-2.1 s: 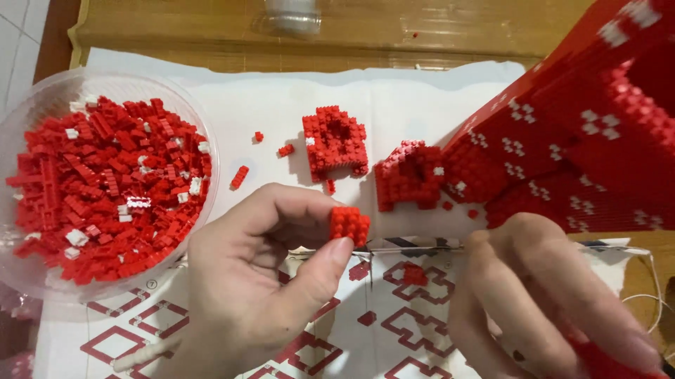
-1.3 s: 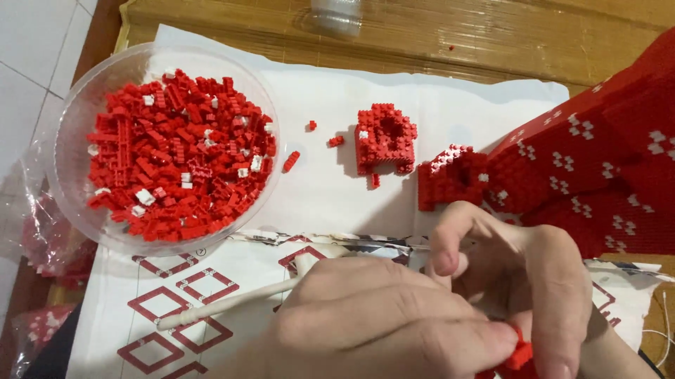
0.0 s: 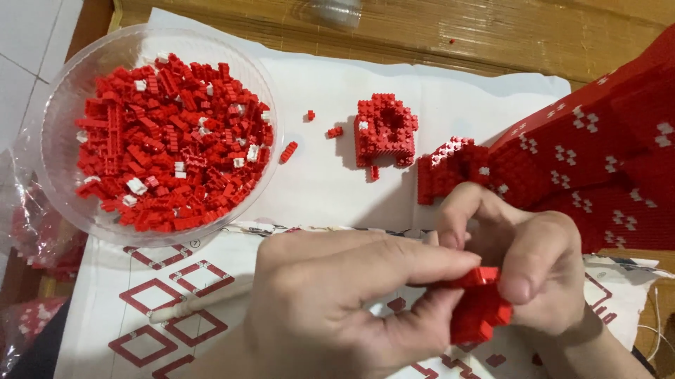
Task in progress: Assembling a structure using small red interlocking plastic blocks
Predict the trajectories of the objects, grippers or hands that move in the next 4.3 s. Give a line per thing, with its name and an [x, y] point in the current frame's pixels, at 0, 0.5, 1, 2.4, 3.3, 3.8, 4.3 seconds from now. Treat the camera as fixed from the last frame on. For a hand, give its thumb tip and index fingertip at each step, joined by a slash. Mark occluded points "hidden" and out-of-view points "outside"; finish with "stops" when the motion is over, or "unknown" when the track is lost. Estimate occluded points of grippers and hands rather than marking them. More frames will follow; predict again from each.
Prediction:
small red block cluster: [475, 278] [446, 246] [443, 235] [463, 276] [474, 253] [439, 248] [339, 291]
flat red block plate: [478, 314] [434, 280] [421, 251] [458, 300] [453, 272] [432, 262] [334, 296]
left hand: [470, 276]/[475, 259] [422, 272]/[438, 240] [405, 234]/[423, 208] [452, 313]/[471, 299] [457, 288]/[459, 234] [413, 252]/[441, 215] [304, 328]/[304, 274]
right hand: [494, 314]/[515, 294] [452, 291]/[480, 252] [436, 266]/[461, 216] [467, 329]/[510, 326] [464, 288]/[483, 221] [482, 247]/[473, 196] outside

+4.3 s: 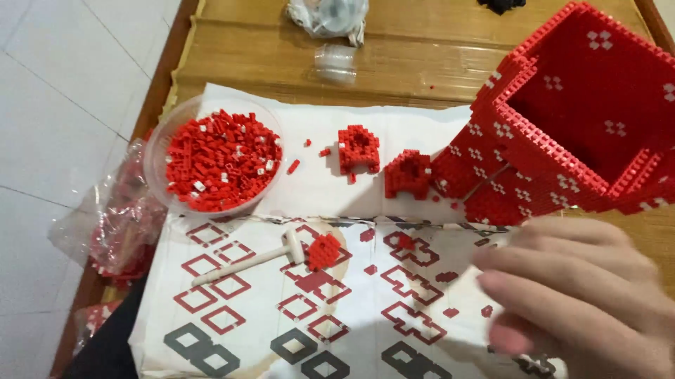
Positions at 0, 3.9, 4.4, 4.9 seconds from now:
hollow red block assembly: [407, 175] outside outside outside

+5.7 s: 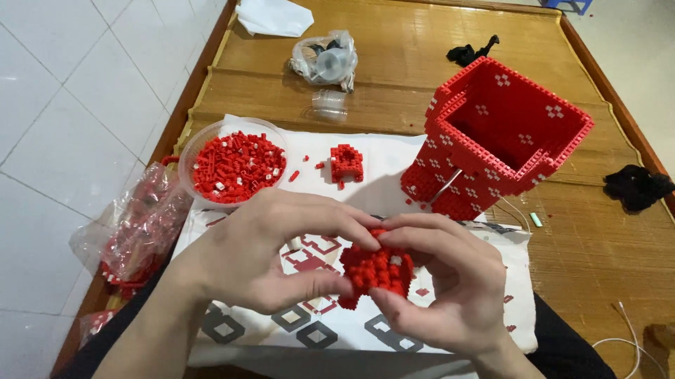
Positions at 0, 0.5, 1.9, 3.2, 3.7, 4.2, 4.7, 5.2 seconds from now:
flat red block plate: hidden hidden [338, 173] [356, 203] [350, 206] [356, 194] stops
hollow red block assembly: [377, 272] [394, 287] [376, 175] stops
left hand: [354, 300]/[375, 251] [365, 312]/[390, 254] [341, 187]/[342, 152] [349, 201]/[353, 188] [343, 203]/[347, 191] [354, 195]/[357, 182] [354, 215]/[356, 177] [349, 203]/[354, 175]
right hand: [371, 291]/[386, 239] [366, 315]/[420, 266] [383, 192]/[382, 176] [357, 228]/[361, 193] [351, 226]/[357, 192] [354, 212]/[365, 186] [369, 224]/[377, 195] [371, 214]/[374, 195]

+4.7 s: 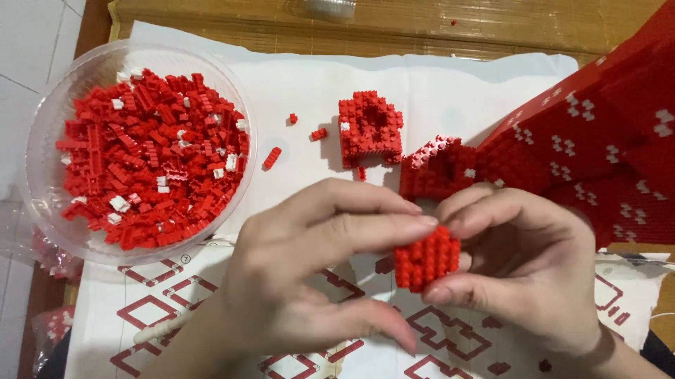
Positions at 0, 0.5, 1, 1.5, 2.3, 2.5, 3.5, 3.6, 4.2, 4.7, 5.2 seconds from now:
small red block cluster: [432, 256] [429, 261] hidden hidden hidden hidden [436, 338] [433, 330] [439, 227] [436, 211] [426, 208]
flat red block plate: [425, 260] [418, 264] [414, 285] [418, 285] [409, 289] [415, 307] [413, 336] [408, 331] [370, 286] [353, 200] [379, 211]
left hand: [416, 332]/[419, 223] [405, 299]/[418, 223] [407, 269]/[437, 265] [407, 277]/[433, 265] [427, 329]/[427, 255] [434, 345]/[425, 270] outside/[426, 289] outside/[418, 282] [385, 369]/[382, 242] [347, 210]/[355, 172] [370, 219]/[373, 176]
right hand: [433, 299]/[453, 235] [448, 298]/[455, 251] [417, 323]/[438, 235] [402, 310]/[469, 262] [421, 287]/[474, 241] [429, 305]/[491, 287] [405, 368]/[482, 362] [409, 378]/[475, 341] [449, 257]/[458, 232] [449, 217]/[439, 204] [436, 222]/[440, 195]

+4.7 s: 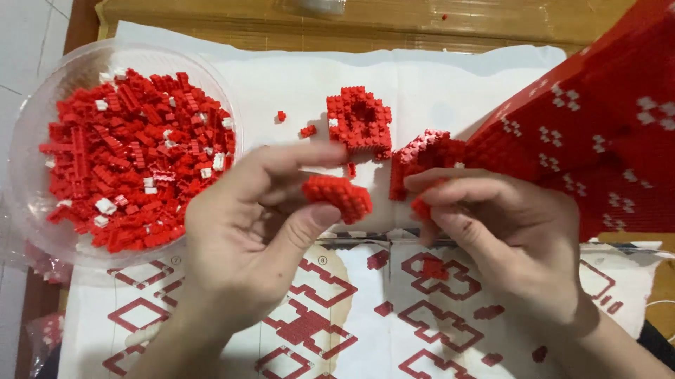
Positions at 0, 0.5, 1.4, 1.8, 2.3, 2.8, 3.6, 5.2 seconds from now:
small red block cluster: [424, 205] [416, 203] [413, 198] [409, 199] [417, 220] [443, 204] [443, 208] [437, 216]
flat red block plate: [339, 197] [365, 207] [388, 224] [386, 234] [369, 239] [326, 212] [334, 226] [434, 289]
left hand: [333, 207]/[340, 169] [357, 215]/[359, 173] [375, 238]/[378, 192] [375, 240]/[388, 201] [364, 239]/[368, 215] [329, 209]/[339, 179] [341, 227]/[357, 193] [368, 296]/[413, 287]
right hand: [438, 212]/[427, 198] [426, 217]/[429, 190] [425, 220]/[424, 187] [419, 220]/[419, 187] [426, 234]/[421, 198] [462, 219]/[449, 178] [462, 224]/[452, 194] [446, 229]/[453, 192]

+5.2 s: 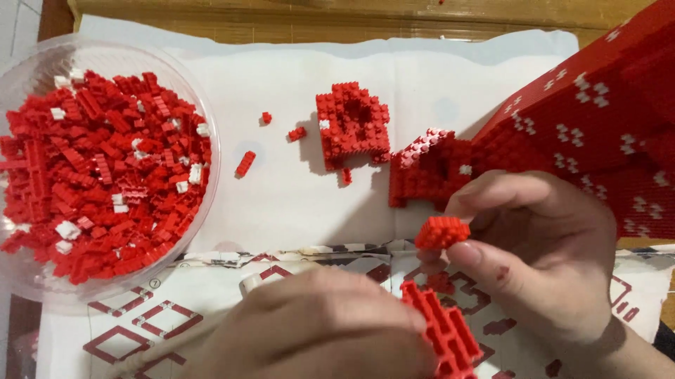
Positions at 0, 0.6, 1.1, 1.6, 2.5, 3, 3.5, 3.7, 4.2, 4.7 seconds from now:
small red block cluster: [442, 233] [443, 231] [472, 194] [486, 207] [473, 201] [462, 193] [450, 184] [446, 181] [447, 185] [457, 191]
flat red block plate: [443, 332] [359, 314] [308, 304] [295, 274] [330, 303] [270, 370] outside outside outside hidden
right hand: [452, 247]/[460, 205] [456, 246]/[472, 187] [487, 219]/[517, 154] [496, 224]/[532, 153] [489, 220]/[522, 149] [480, 207]/[505, 141] [465, 198]/[495, 132] [465, 198]/[493, 127] [464, 202]/[493, 137] [473, 210]/[491, 142]

